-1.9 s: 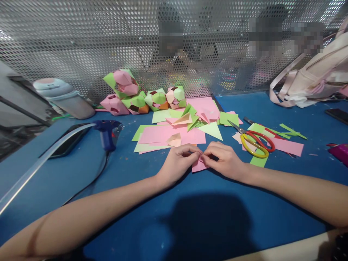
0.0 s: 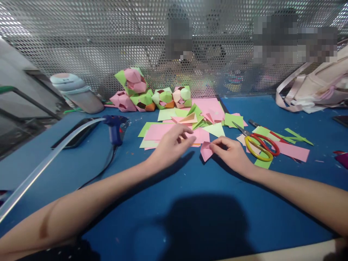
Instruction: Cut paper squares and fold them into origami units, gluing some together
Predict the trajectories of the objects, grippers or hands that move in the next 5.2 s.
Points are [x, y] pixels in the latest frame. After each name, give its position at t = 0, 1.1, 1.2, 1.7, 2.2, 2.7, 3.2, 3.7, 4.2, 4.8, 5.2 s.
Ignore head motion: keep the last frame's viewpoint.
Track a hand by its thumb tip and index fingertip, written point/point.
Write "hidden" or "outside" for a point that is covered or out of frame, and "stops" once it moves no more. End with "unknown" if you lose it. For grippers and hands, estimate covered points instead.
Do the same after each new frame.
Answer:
pink folded origami unit: [206, 151] [209, 141] [208, 140] [209, 144] [207, 145] [206, 146] [206, 149] [206, 148] [207, 148] [207, 152] [208, 155]
peach folded origami unit: hidden [205, 149] [206, 148] [203, 147] [204, 149] [203, 154] [207, 155] [205, 153] [205, 153] [207, 159] [207, 156]
left hand: [194, 138]/[194, 134] [206, 145]/[203, 146] [206, 144]/[201, 145] [204, 143]/[202, 142] [204, 143]/[203, 142] [205, 148]/[200, 146] [208, 149]/[203, 149] [203, 146]/[204, 147] [202, 151]/[202, 150] [208, 151]/[206, 154] [207, 146]/[207, 152]
right hand: [212, 145]/[211, 149] [213, 139]/[216, 142] [212, 141]/[214, 144] [211, 146]/[212, 148] [209, 147]/[214, 152] [207, 149]/[210, 148] [211, 148]/[211, 152] [209, 146]/[212, 150] [210, 146]/[211, 149] [209, 150]/[210, 154] [210, 148]/[212, 153]

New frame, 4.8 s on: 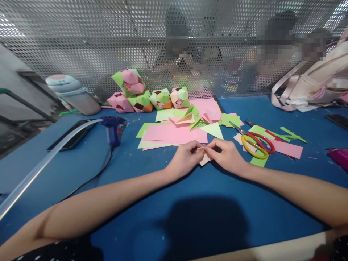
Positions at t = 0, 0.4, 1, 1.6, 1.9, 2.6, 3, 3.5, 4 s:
pink folded origami unit: [204, 152] [205, 154] [202, 151] [204, 150] [203, 155] [200, 166] [197, 174] [148, 246] [64, 218]
peach folded origami unit: [204, 158] [204, 155] [202, 153] [204, 155] [203, 156] [201, 154] [194, 174] [143, 247] [56, 224]
blue hot glue gun: [113, 129] [113, 129] [113, 129] [113, 129] [113, 129] [113, 129] [113, 129] [111, 129] [122, 122]
left hand: [206, 150]/[204, 153] [204, 146]/[204, 151] [206, 146]/[204, 147] [204, 148]/[202, 151] [203, 149]/[205, 148] [204, 145]/[203, 149] [191, 174]/[191, 171] [143, 246]/[143, 233] [62, 216]/[54, 221]
right hand: [206, 149]/[207, 153] [207, 147]/[209, 152] [207, 146]/[209, 149] [206, 147]/[210, 152] [205, 148]/[210, 154] [204, 149]/[209, 154] [200, 138]/[198, 140] [95, 139]/[113, 134] [106, 132]/[113, 126]

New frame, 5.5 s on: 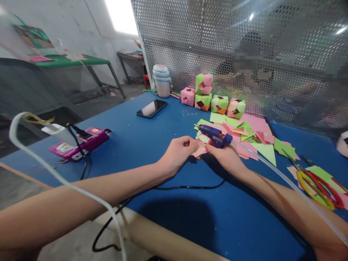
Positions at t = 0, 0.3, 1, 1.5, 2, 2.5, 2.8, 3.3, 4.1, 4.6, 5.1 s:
pink folded origami unit: [201, 149] [193, 142] [191, 145] [192, 145] [192, 146] [191, 145] [192, 145] [192, 145] [192, 147] [190, 139] [198, 148]
peach folded origami unit: [199, 149] [191, 142] [191, 145] [191, 145] [191, 146] [191, 146] [191, 146] [191, 146] [192, 148] [189, 141] [197, 148]
blue hot glue gun: [216, 136] [218, 141] [211, 149] [210, 149] [211, 149] [211, 148] [211, 149] [213, 148] [211, 148] [218, 142] [219, 138]
left hand: [202, 145]/[200, 147] [195, 140]/[191, 141] [196, 138]/[191, 143] [196, 137]/[192, 144] [195, 139]/[191, 145] [195, 139]/[190, 145] [195, 140]/[190, 145] [196, 140]/[190, 145] [195, 140]/[191, 146] [191, 138]/[187, 140] [200, 143]/[194, 148]
right hand: [208, 145]/[210, 149] [211, 147]/[214, 147] [209, 155]/[211, 154] [210, 155]/[211, 154] [211, 155]/[213, 155] [212, 154]/[214, 155] [212, 154]/[215, 155] [213, 153]/[216, 154] [212, 154]/[216, 155] [211, 147]/[216, 153] [210, 145]/[207, 145]

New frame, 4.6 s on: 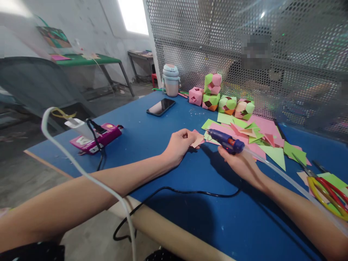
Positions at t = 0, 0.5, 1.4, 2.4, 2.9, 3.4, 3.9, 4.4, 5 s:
pink folded origami unit: [198, 138] [207, 147] [216, 174] [226, 184] [226, 188] [228, 189] [226, 191] [227, 190] [226, 183]
peach folded origami unit: [197, 140] [206, 148] [212, 171] [225, 181] [225, 185] [225, 186] [224, 191] [226, 189] [224, 183]
blue hot glue gun: [227, 142] [228, 139] [214, 145] stops
left hand: [199, 137]/[195, 139] [209, 143]/[202, 147] [220, 165]/[211, 170] [225, 172]/[224, 175] [226, 172]/[224, 177] [229, 173]/[224, 178] [225, 181]/[223, 184] [229, 178]/[220, 181] [231, 171]/[223, 171]
right hand: [219, 147]/[224, 154] [218, 145]/[215, 145] [234, 167]/[229, 169] [231, 177]/[229, 176] [229, 175]/[229, 179] [232, 173]/[228, 179] [229, 183]/[225, 183] [231, 178]/[227, 182] [230, 171]/[228, 178]

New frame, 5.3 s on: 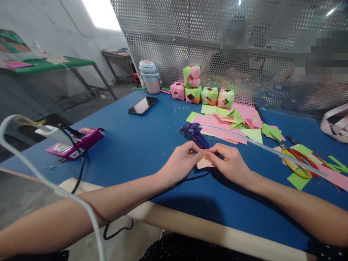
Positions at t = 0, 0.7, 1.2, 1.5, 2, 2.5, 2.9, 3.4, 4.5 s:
pink folded origami unit: [206, 162] [204, 159] [186, 140] [178, 137] [183, 139] stops
peach folded origami unit: [204, 162] [204, 160] [186, 142] [177, 137] [182, 141] stops
blue hot glue gun: [194, 133] [194, 133] [196, 131] [207, 133] [202, 140] stops
left hand: [207, 151]/[202, 156] [206, 150]/[201, 154] [184, 137]/[180, 140] [177, 133]/[173, 136] [185, 133]/[181, 139] [185, 133]/[181, 139] [185, 133]/[180, 139] [184, 133]/[180, 139] [183, 137]/[179, 139]
right hand: [208, 154]/[205, 157] [208, 153]/[209, 160] [195, 141]/[195, 135] [205, 141]/[203, 137] [200, 147]/[199, 145] unknown

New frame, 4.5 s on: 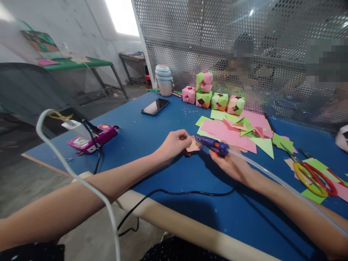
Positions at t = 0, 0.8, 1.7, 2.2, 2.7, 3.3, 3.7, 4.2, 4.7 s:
pink folded origami unit: [194, 145] [192, 143] [204, 162] [205, 160] [205, 168] [206, 167] [205, 166] [205, 165] [205, 159]
peach folded origami unit: [192, 145] [191, 145] [205, 162] [205, 161] [205, 167] [205, 167] [205, 166] [206, 165] [205, 160]
blue hot glue gun: [215, 146] [204, 136] stops
left hand: [194, 141]/[190, 143] [192, 140]/[185, 142] [207, 154]/[203, 156] [207, 153]/[204, 153] [207, 156]/[205, 160] [208, 156]/[205, 160] [206, 155]/[204, 160] [206, 154]/[205, 158] [206, 156]/[203, 153]
right hand: [211, 151]/[208, 147] [204, 145]/[203, 140] [208, 154]/[209, 157] [210, 157]/[207, 155] [208, 156]/[210, 158] [209, 157]/[207, 159] [209, 157]/[210, 164] [211, 154]/[207, 160] [210, 154]/[211, 157]

